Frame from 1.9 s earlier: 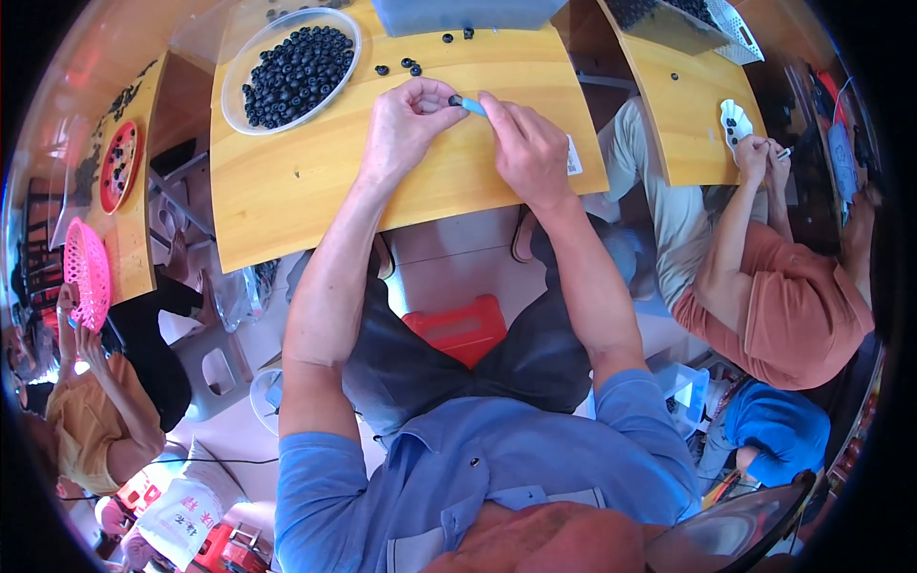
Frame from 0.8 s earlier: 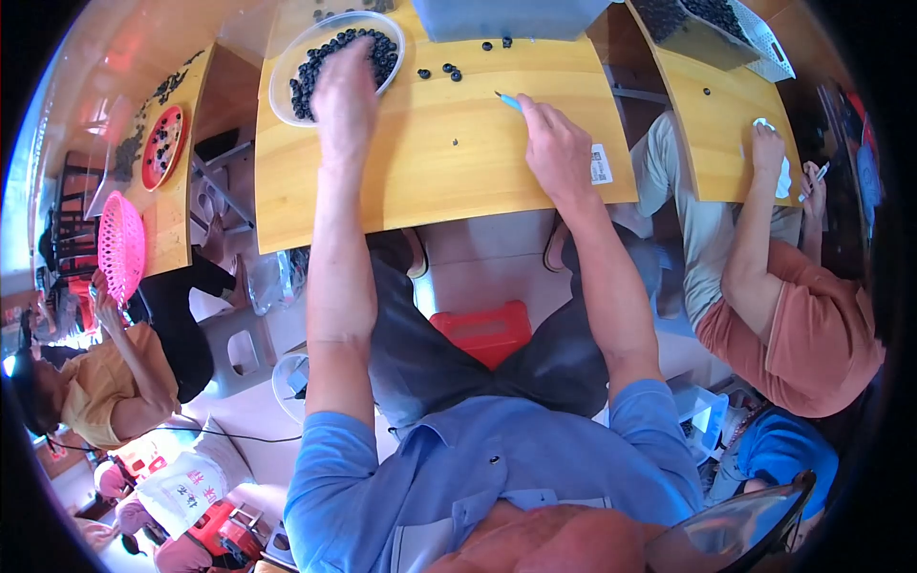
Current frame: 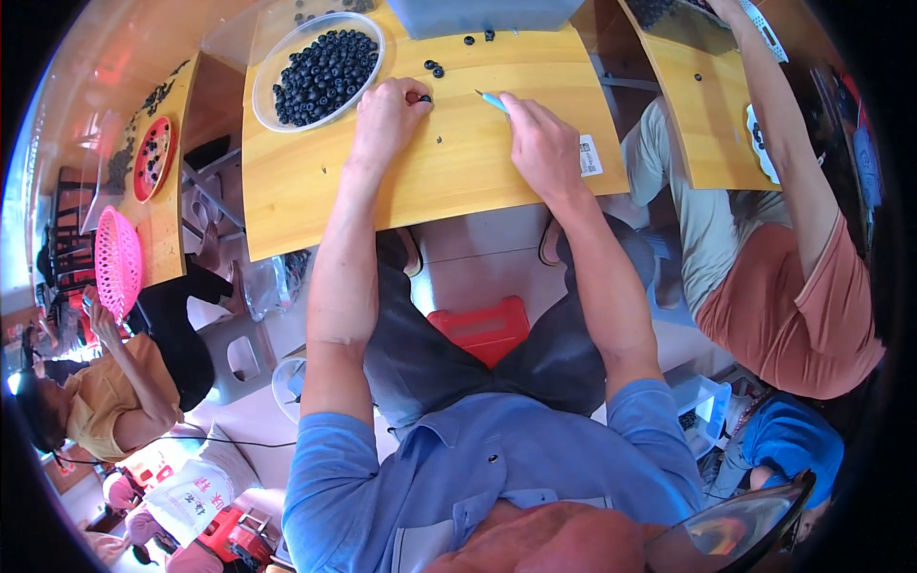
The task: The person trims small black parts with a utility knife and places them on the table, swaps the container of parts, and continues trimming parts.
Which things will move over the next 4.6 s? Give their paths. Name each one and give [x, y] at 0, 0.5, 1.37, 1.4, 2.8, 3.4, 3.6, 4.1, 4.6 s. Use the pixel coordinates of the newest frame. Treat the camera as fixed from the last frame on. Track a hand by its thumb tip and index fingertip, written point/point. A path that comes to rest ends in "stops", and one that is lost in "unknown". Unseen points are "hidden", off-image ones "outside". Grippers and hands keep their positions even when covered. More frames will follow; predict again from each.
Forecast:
blue utility knife: [493, 100] [483, 104] [490, 97] [492, 93] [497, 93] [485, 100] [481, 100] [478, 103] [473, 98]
small black part: [426, 97] [451, 99] [453, 91] [448, 89] hidden hidden hidden hidden hidden
small black part: [438, 72] [438, 72] hidden hidden [434, 90] [427, 102] [447, 94] stops
left hand: [425, 104]/[421, 92] [453, 107]/[444, 93] [454, 99]/[443, 75] [453, 96]/[440, 71] [427, 96]/[434, 82] [429, 106]/[420, 101] [447, 104]/[438, 96] [456, 105]/[447, 95] [454, 99]/[440, 89]
right hand: [519, 119]/[506, 96] [505, 119]/[492, 97] [510, 115]/[498, 88] [513, 113]/[501, 85] [518, 113]/[509, 89] [508, 117]/[495, 95] [504, 116]/[491, 94] [501, 117]/[489, 93] [497, 114]/[485, 88]

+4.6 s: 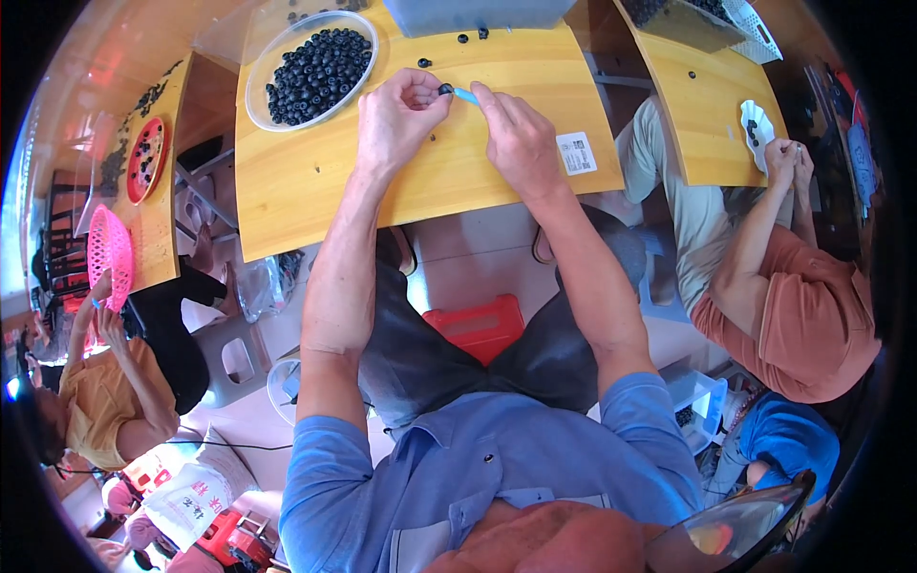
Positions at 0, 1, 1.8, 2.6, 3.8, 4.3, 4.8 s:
blue utility knife: [467, 96] [491, 87] [492, 88] [480, 91] [487, 80] [508, 73] [498, 65]
round clear plastic bowl: [311, 72] [311, 72] [311, 72] [311, 72] [311, 72] [323, 71] [307, 114]
small black part: [424, 63] [427, 64] [440, 74] [458, 83] hidden hidden hidden
left hand: [448, 97]/[433, 87] [430, 65]/[423, 54] [445, 82]/[437, 67] [458, 92]/[449, 69] [306, 95]/[291, 80] [282, 116]/[281, 126] [270, 157]/[268, 150]
right hand: [491, 113]/[479, 86] [511, 109]/[502, 81] [504, 105]/[499, 84] [501, 107]/[492, 82] [511, 99]/[498, 74] [524, 84]/[516, 67] [509, 77]/[502, 56]

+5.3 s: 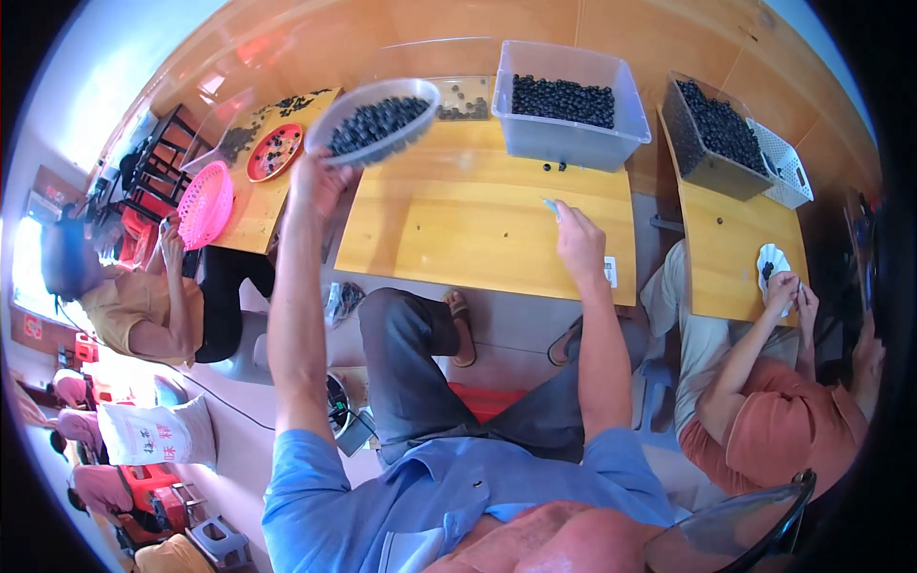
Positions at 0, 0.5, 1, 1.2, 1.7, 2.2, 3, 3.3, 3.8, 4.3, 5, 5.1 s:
blue utility knife: [553, 208] [572, 218] [569, 218] [559, 211] [578, 216] [583, 217] [591, 220] [597, 215] [595, 210] [596, 207] stops
round clear plastic bowl: [374, 125] [391, 66] [416, 51] [402, 36] [389, 32] [396, 170] [416, 168] [424, 168] stops
handful of small black parts: hidden hidden hidden hidden hidden hidden hidden hidden hidden [539, 126] [502, 76] [495, 108]
left hand: [324, 149]/[332, 147] [357, 39]/[361, 51] [415, 20]/[401, 28] [395, 5]/outside [345, 28]/[333, 18] [360, 189]/[361, 188] [590, 101]/[592, 88] [590, 136]/[580, 108] [547, 153]/[556, 130] [535, 134]/[544, 127] [513, 74]/[514, 60] [506, 112]/[511, 93]
right hand: [563, 218]/[559, 202] [583, 231]/[579, 213] [579, 232]/[577, 212] [571, 225]/[568, 205] [588, 229]/[585, 210] unknown

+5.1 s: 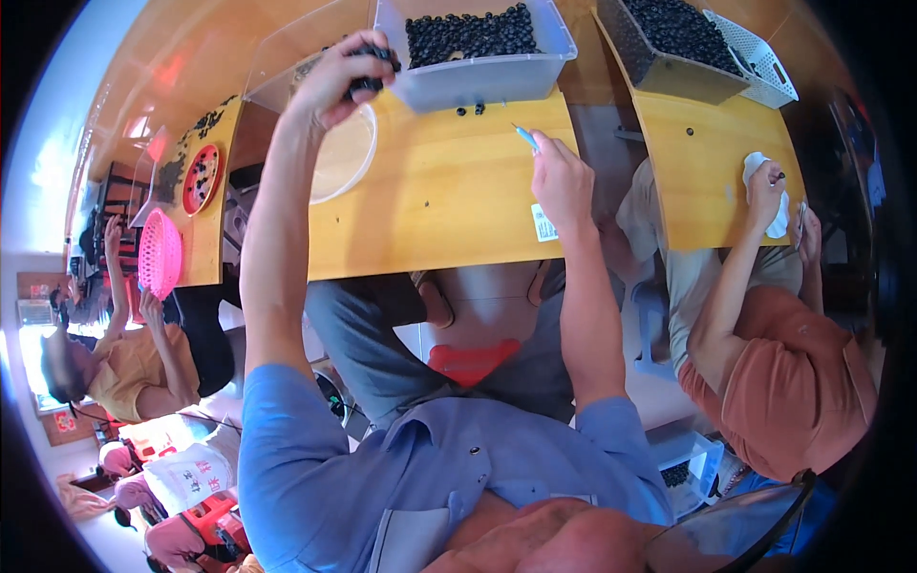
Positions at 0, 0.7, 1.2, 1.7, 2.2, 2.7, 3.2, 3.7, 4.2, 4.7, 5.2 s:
blue utility knife: [527, 138] [499, 155] [509, 144] [433, 137] [487, 122] [515, 126] [519, 128] [498, 180] [491, 169] [490, 169] [478, 171]
handful of small black parts: [371, 70] [411, 148] [414, 155] [421, 160] [422, 157] [425, 144] [428, 143] [385, 172] stops
small black part: hidden hidden hidden hidden hidden hidden hidden [485, 167] [476, 176] [471, 172] [461, 166]
left hand: [384, 70]/[384, 47] [417, 152]/[416, 141] [424, 154]/[422, 145] [428, 162]/[427, 144] [452, 162]/[431, 136] [435, 144]/[434, 132] [436, 147]/[436, 139] [484, 174]/[484, 164] [476, 182]/[472, 173] [471, 183]/[466, 163] [460, 175]/[454, 164]
right hand: [539, 151]/[534, 133] [511, 166]/[504, 149] [517, 154]/[513, 141] [448, 147]/[442, 137] [491, 131]/[488, 117] [517, 137]/[517, 121] [525, 140]/[523, 124] [486, 181]/[478, 166] [483, 177]/[476, 162] [478, 173]/[474, 155] [491, 178]/[483, 165]

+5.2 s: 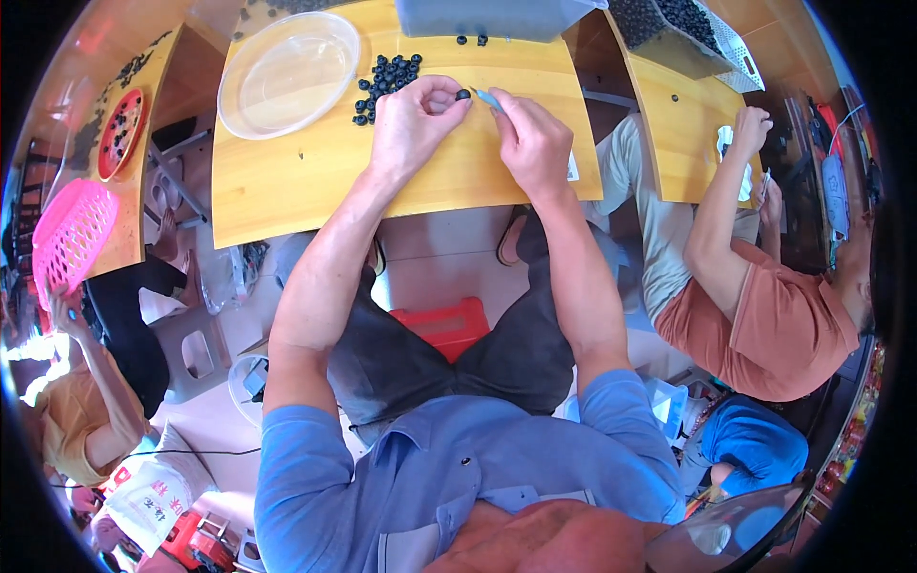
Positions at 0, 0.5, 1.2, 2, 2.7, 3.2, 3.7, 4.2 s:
blue utility knife: [489, 100] [484, 105] [490, 89] [504, 92] [483, 105] [479, 92] [474, 110] [468, 105]
small black part: [463, 95] [461, 94] [403, 59] [331, 39] stops
small black part: hidden hidden hidden [381, 113] [458, 105] [452, 102] [449, 99] [446, 97]
left hand: [464, 103]/[453, 93] [465, 101]/[451, 91] [409, 70]/[392, 59] [385, 122]/[376, 110] [454, 115]/[453, 99] [455, 113]/[443, 99] [450, 107]/[439, 96] [448, 106]/[436, 97]
right hand: [501, 109]/[497, 93] [503, 113]/[494, 97] [507, 106]/[500, 83] [515, 104]/[512, 86] [467, 104]/[459, 97] [466, 106]/[460, 101] [487, 121]/[485, 102] [486, 116]/[482, 95]

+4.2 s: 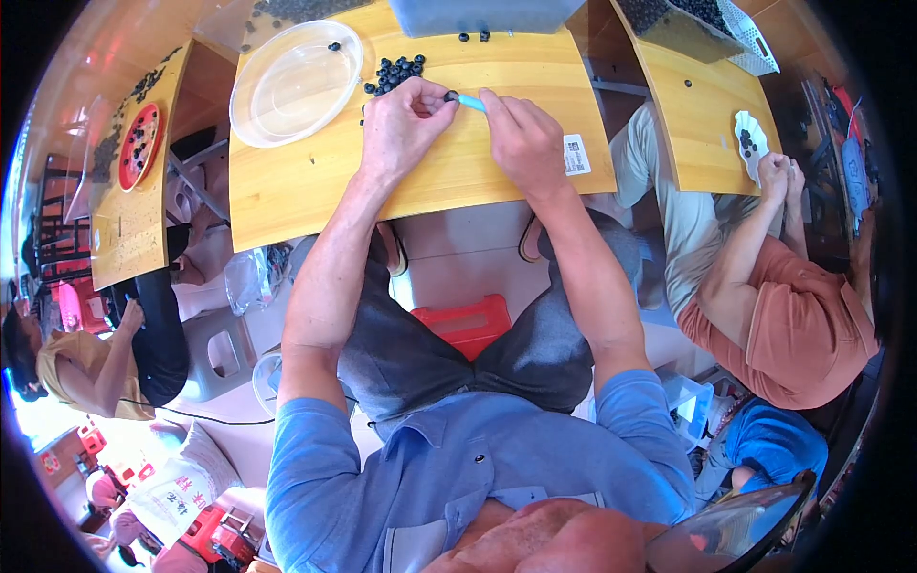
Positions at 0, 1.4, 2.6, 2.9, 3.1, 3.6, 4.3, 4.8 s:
blue utility knife: [473, 103] [498, 89] [505, 95] [481, 104] [483, 102] [499, 95] [500, 94] [477, 104]
small black part: [451, 96] [341, 50] stops
small black part: hidden [414, 103] [458, 94] [459, 95] [460, 94] [364, 63] [300, 51] [300, 51]
small black part: hidden hidden hidden hidden hidden hidden [379, 117] [436, 108]
left hand: [453, 105]/[441, 96] [417, 110]/[414, 96] [463, 103]/[451, 90] [462, 103]/[452, 92] [463, 102]/[453, 92] [375, 71]/[359, 61] [384, 123]/[373, 113] [438, 114]/[432, 102]
right hand: [492, 113]/[486, 92] [507, 103]/[506, 89] [506, 101]/[503, 83] [494, 113]/[491, 95] [496, 113]/[494, 93] [512, 106]/[510, 91] [511, 104]/[508, 92] [471, 118]/[464, 107]

